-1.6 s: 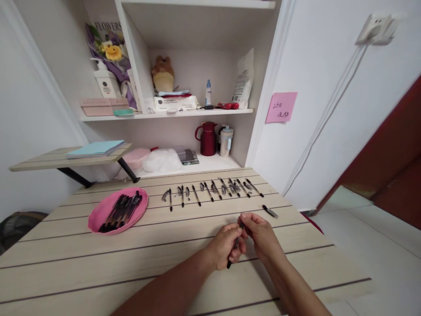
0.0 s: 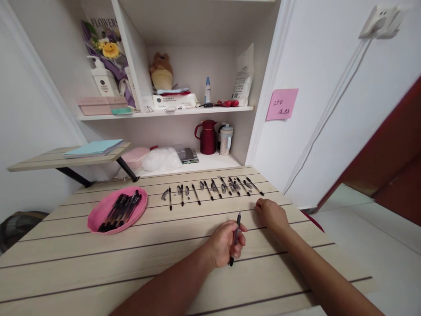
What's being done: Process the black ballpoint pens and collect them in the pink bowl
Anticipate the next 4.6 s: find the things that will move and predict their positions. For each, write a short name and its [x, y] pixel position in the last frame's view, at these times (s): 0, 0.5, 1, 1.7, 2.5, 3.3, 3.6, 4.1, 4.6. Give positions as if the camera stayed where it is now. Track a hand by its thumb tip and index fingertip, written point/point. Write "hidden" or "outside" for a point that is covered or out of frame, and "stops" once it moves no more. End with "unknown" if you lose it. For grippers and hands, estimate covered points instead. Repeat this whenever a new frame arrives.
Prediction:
black ballpoint pen: [236, 238] [237, 228] [264, 223] stops
left hand: [237, 225]/[244, 230] [234, 218]/[238, 219] [236, 221]/[239, 217] [202, 207]/[204, 202] unknown
right hand: [259, 208]/[258, 210] [243, 238]/[246, 244] [267, 224]/[268, 232] [243, 234]/[245, 238] [204, 230]/[208, 240] [213, 207]/[211, 212] [213, 207]/[210, 210] stops

